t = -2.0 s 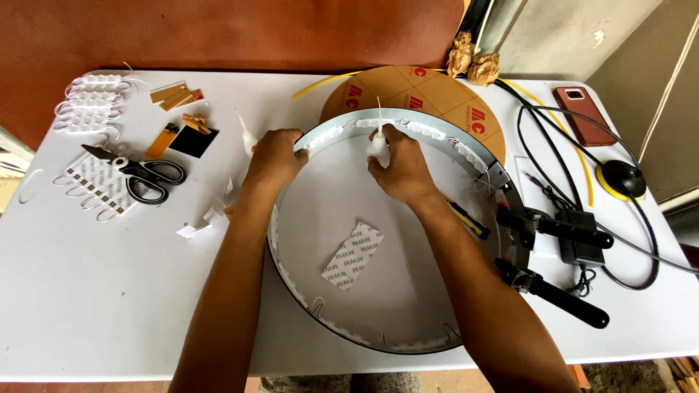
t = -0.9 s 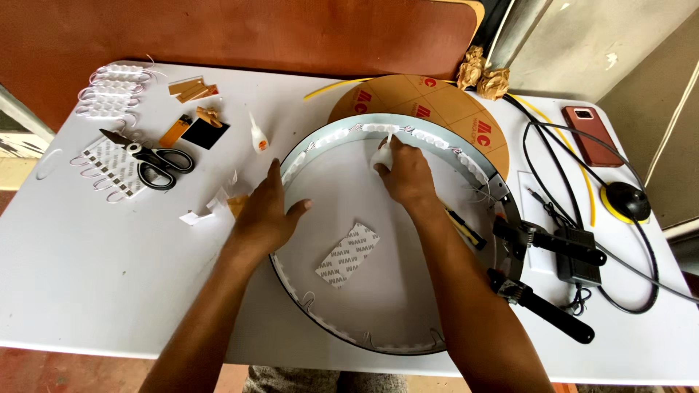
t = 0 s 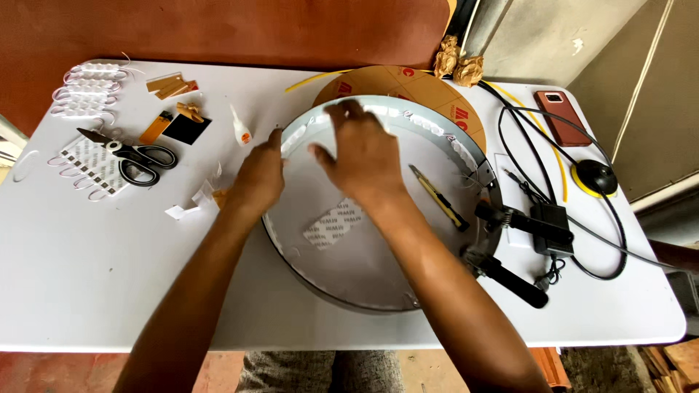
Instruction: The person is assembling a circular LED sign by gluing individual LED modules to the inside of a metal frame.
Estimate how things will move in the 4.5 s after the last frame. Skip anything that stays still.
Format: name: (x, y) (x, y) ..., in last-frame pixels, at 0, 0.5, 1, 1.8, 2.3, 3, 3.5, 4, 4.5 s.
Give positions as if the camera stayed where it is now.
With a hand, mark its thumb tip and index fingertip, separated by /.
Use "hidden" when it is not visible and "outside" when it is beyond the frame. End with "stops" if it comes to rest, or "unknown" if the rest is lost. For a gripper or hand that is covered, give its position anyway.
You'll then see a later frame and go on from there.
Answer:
circular metal sign frame with LEDs: (377, 205) (365, 192) stops
black spring clamp: (521, 222) (521, 222) (521, 222) (507, 237) (521, 208) (523, 135) (503, 158) (506, 162) (507, 175)
black spring clamp: (502, 276) (502, 276) (502, 276) (514, 275) (499, 238) (471, 157) (485, 126) (537, 138) (537, 139)
left hand: (282, 161)/(276, 133) (290, 131)/(294, 104) (509, 366)/(452, 213) (548, 283)/(475, 231) (529, 265)/(450, 177) (482, 176)/(527, 93) (460, 148)/(543, 93) (526, 162)/(561, 103) (537, 156)/(520, 142)
right hand: (314, 147)/(331, 103) (342, 235)/(338, 209) (538, 238)/(511, 212) (495, 252)/(469, 232) (502, 216)/(488, 185) (504, 131)/(508, 99) (493, 147)/(498, 126) (485, 174)/(478, 153) (490, 179)/(487, 169)

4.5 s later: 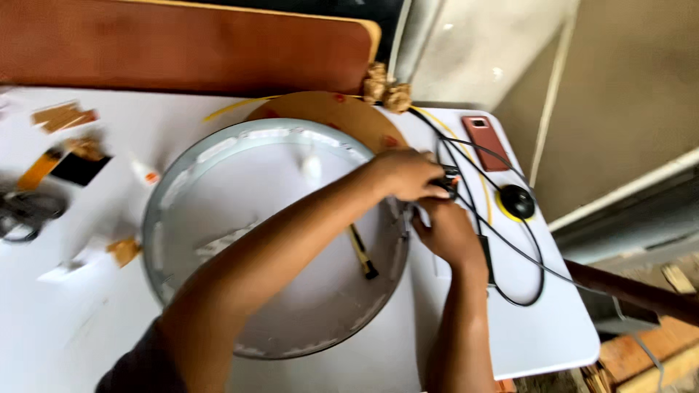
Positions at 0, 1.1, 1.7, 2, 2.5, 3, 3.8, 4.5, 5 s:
circular metal sign frame with LEDs: (275, 238) (294, 255) (285, 265) (284, 266) (283, 267) (286, 267) stops
black spring clamp: (446, 181) (404, 175) stops
left hand: (448, 197)/(436, 179) (203, 191)/(196, 160) (188, 173)/(191, 169) (187, 167)/(187, 170) (183, 166)/(187, 169) (184, 163)/(187, 168) (195, 167)/(191, 166) stops
right hand: (408, 220)/(406, 209) (293, 338)/(311, 331) (212, 167)/(208, 162) (208, 165)/(207, 160) (204, 163)/(201, 162) (210, 170)/(203, 169) (213, 168)/(212, 157) (207, 167)/(208, 151) (218, 169)/(212, 150)

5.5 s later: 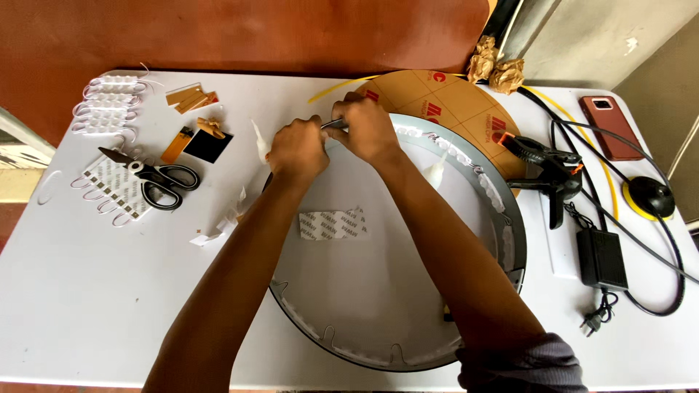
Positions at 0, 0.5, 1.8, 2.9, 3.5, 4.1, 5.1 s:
white glue bottle: (434, 174) (434, 174) (434, 174) (392, 145) (386, 147) (386, 146) (402, 140)
right hand: (329, 132)/(337, 123) (333, 129)/(336, 118) (409, 221)/(436, 218) (399, 156)/(397, 149) (390, 157)/(391, 149) (389, 158)/(389, 150) (399, 160)/(404, 143)

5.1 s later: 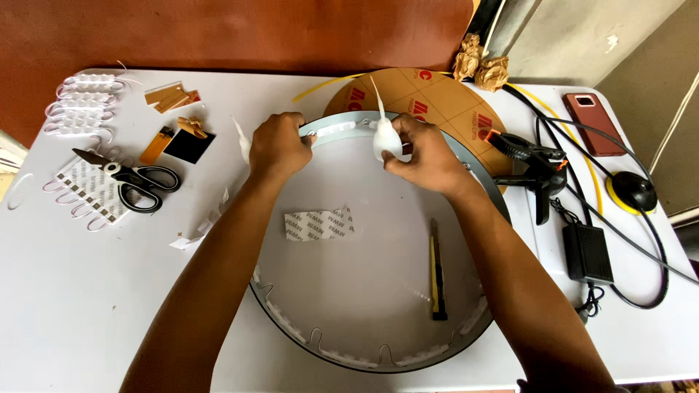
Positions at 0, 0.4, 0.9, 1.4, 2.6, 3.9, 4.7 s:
circular metal sign frame with LEDs: (379, 241) (378, 241) (375, 240) (378, 238) (368, 271) (366, 262) (369, 263)
white glue bottle: (386, 138) (387, 145) (378, 155) (387, 166) (408, 184) (416, 180) (416, 180)
white printed adhesive backing paper: (319, 225) (319, 225) (319, 225) (319, 225) (319, 225) (319, 203) (319, 195)
yellow and black utility knife: (436, 272) (436, 272) (436, 272) (436, 272) (368, 346) (339, 328) (339, 328)
left hand: (304, 140)/(303, 133) (306, 142)/(302, 133) (291, 146)/(275, 135) (253, 197)/(257, 166) (311, 191)/(299, 143) (306, 160)/(312, 136) (309, 163)/(313, 136)
right hand: (384, 158)/(389, 141) (387, 163)/(390, 145) (382, 171)/(379, 153) (388, 175)/(381, 156) (407, 210)/(423, 187) (330, 200)/(326, 199) (328, 195)/(327, 198)

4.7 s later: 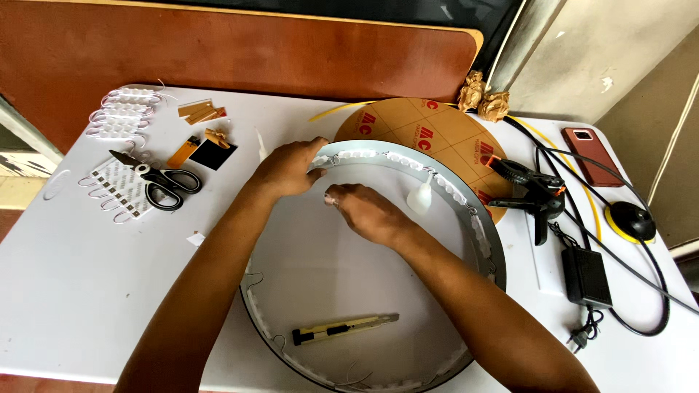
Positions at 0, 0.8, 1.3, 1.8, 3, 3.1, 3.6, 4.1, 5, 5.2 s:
white printed adhesive backing paper: (330, 199) (352, 156) (332, 127) (321, 138) stops
left hand: (322, 172)/(327, 150) (319, 176)/(323, 148) (314, 174)/(319, 144) (316, 174)/(319, 151) (322, 163)/(322, 153) (320, 161)/(322, 152) (318, 162)/(317, 158) (316, 159)/(318, 162) stops
right hand: (337, 202)/(336, 206) (360, 173)/(357, 154) (343, 128)/(332, 113) (346, 154)/(333, 130) (354, 223)/(371, 223) (344, 190)/(346, 186) (330, 164)/(328, 161) (331, 159)/(331, 157) stops

